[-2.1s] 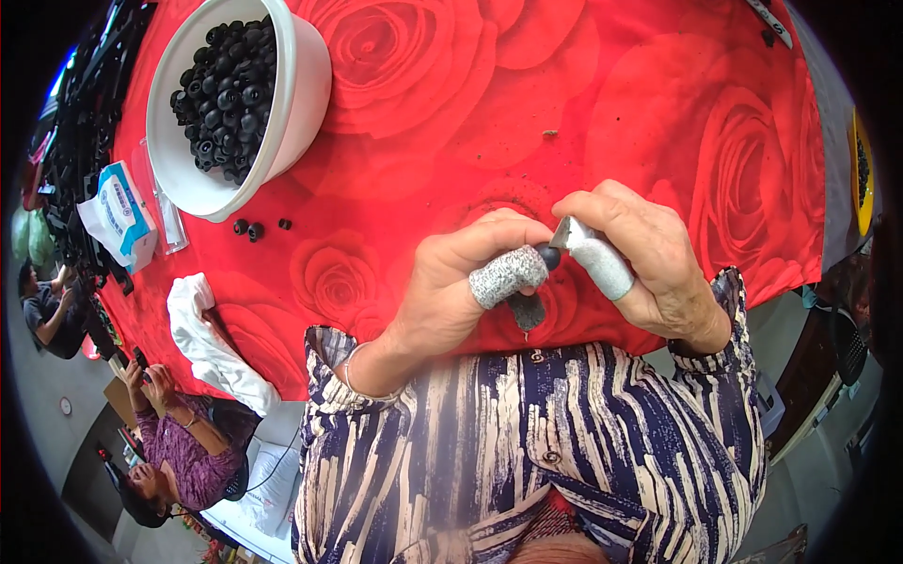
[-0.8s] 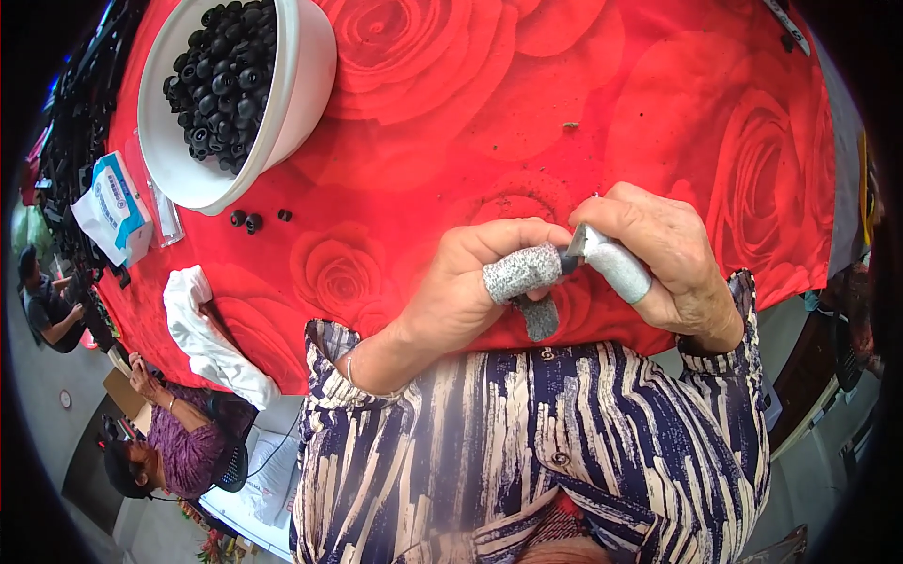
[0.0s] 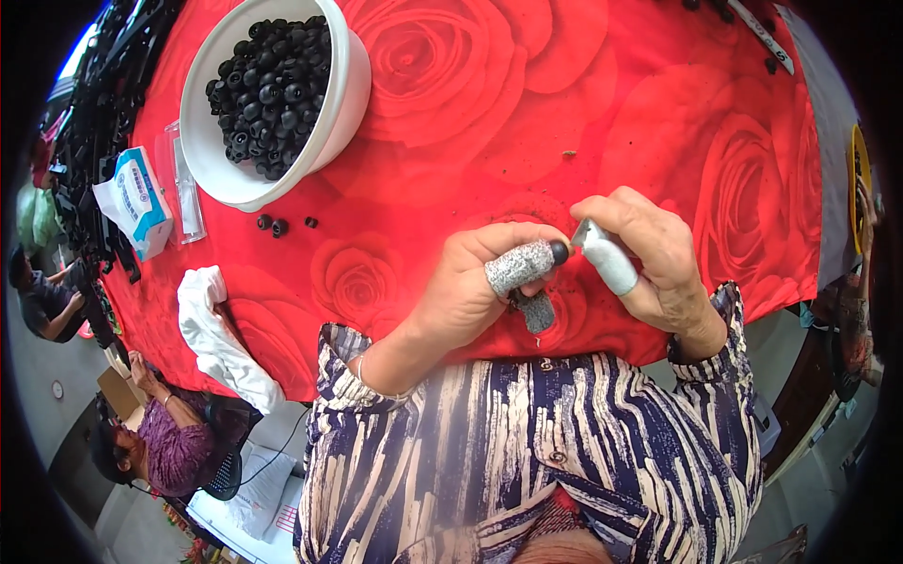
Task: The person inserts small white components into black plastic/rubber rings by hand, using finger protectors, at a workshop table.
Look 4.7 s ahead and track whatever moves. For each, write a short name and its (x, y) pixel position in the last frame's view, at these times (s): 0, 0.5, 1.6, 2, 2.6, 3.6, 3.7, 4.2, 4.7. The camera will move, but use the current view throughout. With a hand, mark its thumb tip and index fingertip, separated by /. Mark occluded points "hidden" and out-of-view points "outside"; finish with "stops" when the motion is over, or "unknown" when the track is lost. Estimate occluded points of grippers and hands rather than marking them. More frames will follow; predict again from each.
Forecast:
small metal trimming knife: (581, 233) (574, 246) (592, 307) (574, 228) (573, 212) (394, 176) (429, 165) (570, 141) (600, 124)
small round black plastic cap: (557, 252) (566, 263) (560, 262) (426, 211) hidden hidden hidden hidden hidden
left hand: (535, 258)/(561, 237) (545, 264)/(570, 247) (540, 262)/(564, 248) (425, 224)/(408, 187) (481, 229)/(471, 201) (340, 260)/(319, 242) (330, 269)/(304, 249) (370, 192)/(370, 162) (571, 134)/(555, 62)
right hand: (586, 252)/(581, 211) (582, 262)/(575, 229) (562, 282)/(566, 248) (576, 229)/(585, 202) (585, 209)/(582, 195) (413, 167)/(398, 152) (442, 162)/(428, 145) (568, 137)/(573, 127) (595, 123)/(603, 113)

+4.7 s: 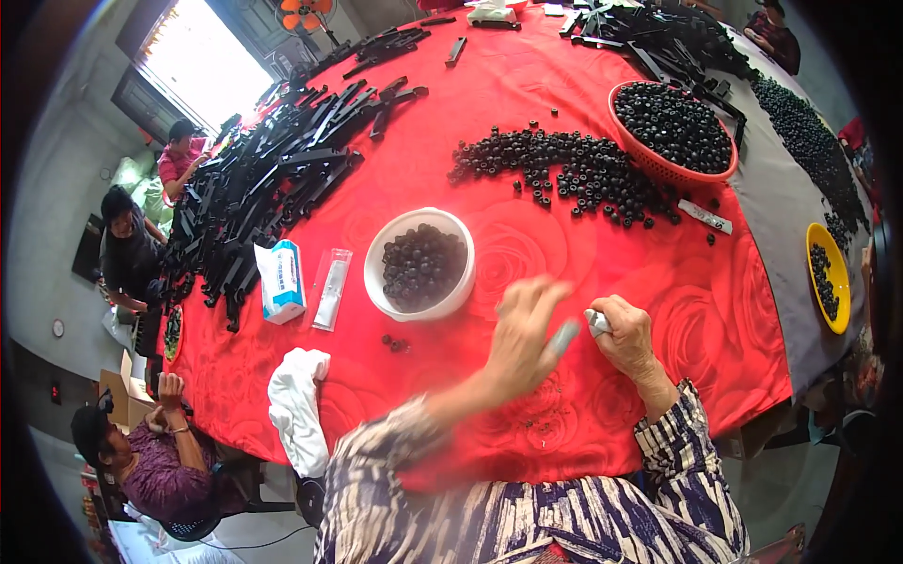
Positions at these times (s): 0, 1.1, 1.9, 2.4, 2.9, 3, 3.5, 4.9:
small metal trimming knife: (594, 319) (581, 320) (610, 286) (603, 289) (595, 291) hidden hidden (597, 326)
bunch of black plastic caps: hidden (510, 158) (565, 236) (589, 278) (572, 308) (568, 307) (565, 313) (558, 332)
left hand: (571, 320)/(563, 281) (485, 140)/(469, 140) (554, 217)/(549, 202) (584, 313)/(576, 271) (588, 382)/(588, 329) (583, 393)/(586, 343) (567, 405)/(564, 361) (641, 487)/(526, 517)
right hand: (591, 319)/(595, 311) (582, 321)/(589, 312) (608, 287)/(608, 278) (605, 293)/(605, 279) (601, 295)/(601, 269) (593, 306)/(588, 282) (574, 345)/(564, 327) (591, 321)/(585, 306)

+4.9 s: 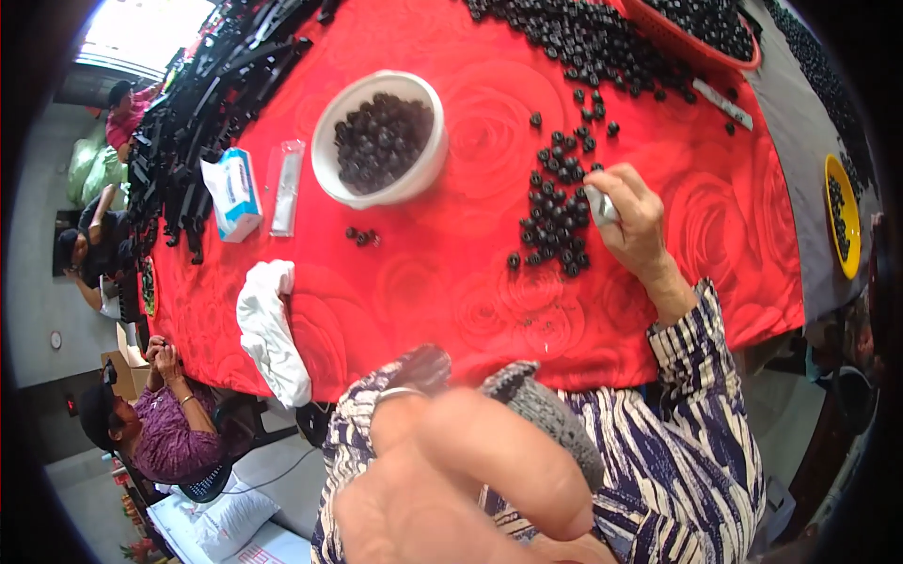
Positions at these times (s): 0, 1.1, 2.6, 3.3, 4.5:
small metal trimming knife: (605, 206) (618, 205) (542, 272) (605, 266) (608, 303)
small round black plastic cap: (514, 261) (509, 249) (512, 208) (553, 231) (561, 266)
left hand: (718, 539)/outside (507, 264)/(504, 241) (485, 221)/(514, 194) (528, 228)/(541, 207) (537, 273)/(562, 258)
right hand: (597, 199)/(590, 180) (600, 193)/(597, 180) (540, 265)/(546, 244) (556, 263)/(562, 232) (561, 286)/(562, 251)

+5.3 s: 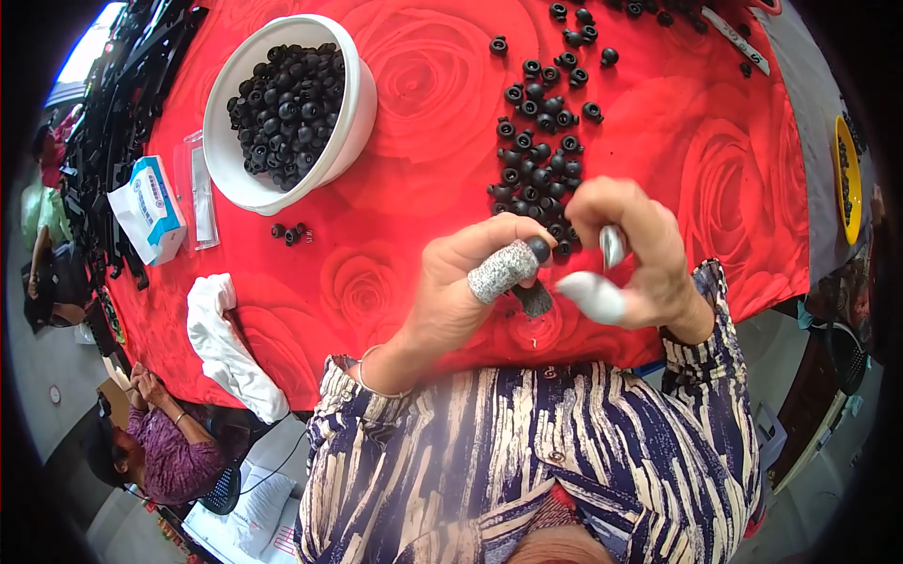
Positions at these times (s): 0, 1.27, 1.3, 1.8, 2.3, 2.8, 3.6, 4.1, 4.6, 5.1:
small metal trimming knife: (611, 247) (551, 240) (550, 240) (545, 283) (571, 268) (582, 314) (617, 222) (608, 229) (602, 228) (591, 256)
small round black plastic cap: (536, 250) (543, 257) (542, 257) (519, 238) (550, 255) (547, 256) hidden hidden hidden hidden
small round black plastic cap: hidden hidden hidden hidden hidden hidden hidden hidden (503, 236) (529, 246)
left hand: (521, 258)/(541, 232) (520, 265)/(544, 235) (519, 266)/(543, 235) (502, 241)/(528, 228) (517, 253)/(541, 234) (523, 256)/(549, 242) (404, 186)/(403, 166) (486, 190)/(502, 166) (502, 252)/(502, 223) (509, 240)/(533, 229)
right hand: (572, 271)/(573, 212) (565, 248)/(556, 225) (565, 249)/(556, 226) (555, 290)/(553, 261) (555, 271)/(548, 225) (579, 284)/(559, 247) (583, 200)/(595, 179) (578, 201)/(590, 184) (580, 207)/(586, 183) (544, 262)/(546, 224)

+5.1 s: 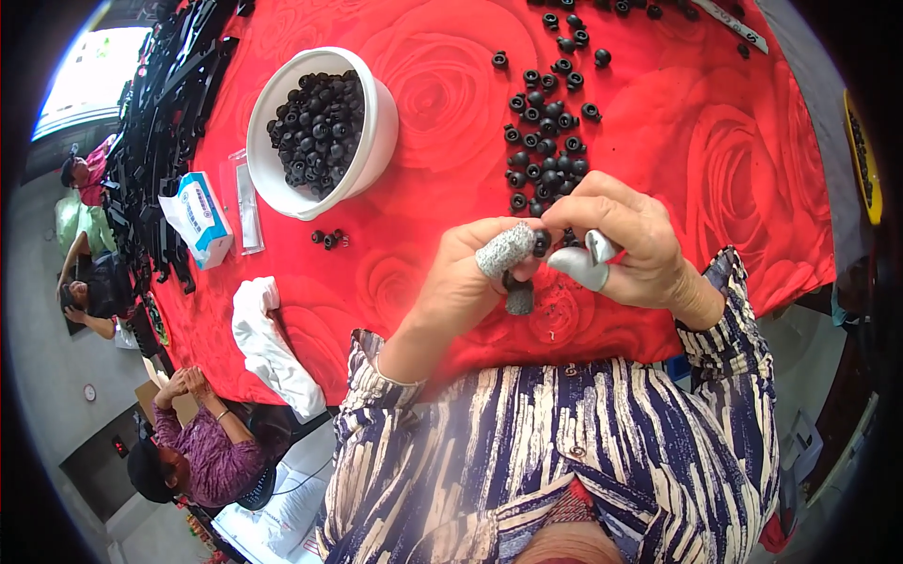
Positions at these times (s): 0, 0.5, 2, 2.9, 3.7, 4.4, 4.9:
small metal trimming knife: (597, 247) (586, 251) (571, 230) (556, 242) (563, 233) (563, 265) (576, 276)
small round black plastic cap: (540, 241) (546, 238) (542, 256) (545, 261) (537, 249) (556, 269) (552, 250)
left hand: (520, 236)/(544, 226) (524, 241)/(539, 218) (540, 275)/(549, 242) (534, 274)/(547, 247) (523, 260)/(540, 236) (528, 266)/(550, 250) (533, 248)/(555, 239)
right hand: (555, 256)/(550, 218) (555, 253)/(548, 221) (584, 250)/(562, 216) (570, 254)/(558, 224) (574, 242)/(561, 215) (575, 270)/(570, 253) (561, 269)/(549, 230)

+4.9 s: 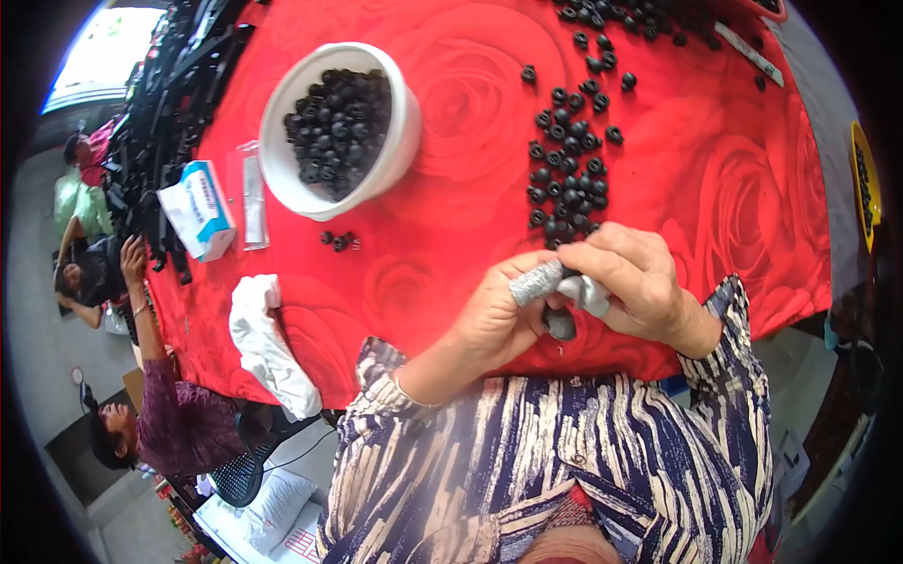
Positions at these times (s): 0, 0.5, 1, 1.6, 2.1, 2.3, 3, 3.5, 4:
small metal trimming knife: (588, 295) (617, 292) (628, 297) (638, 264) (620, 272) (604, 280) (608, 313) (611, 312) (612, 347)
small round black plastic cap: hidden hidden hidden (542, 221) (551, 246) (568, 263) (574, 289) (573, 281) (571, 283)
left hand: (547, 265)/(568, 257) (551, 282)/(572, 269) (374, 218)/(372, 197) (527, 236)/(531, 212) (543, 257)/(551, 233) (544, 269)/(564, 252) (544, 281)/(564, 271) (552, 287)/(574, 275) (548, 289)/(568, 263)
right hand: (573, 287)/(566, 250) (568, 296)/(574, 269) (575, 279)/(591, 266) (599, 244)/(607, 228) (579, 263)/(582, 232) (568, 279)/(571, 248) (566, 306)/(566, 268) (571, 302)/(568, 264) (594, 315)/(581, 279)

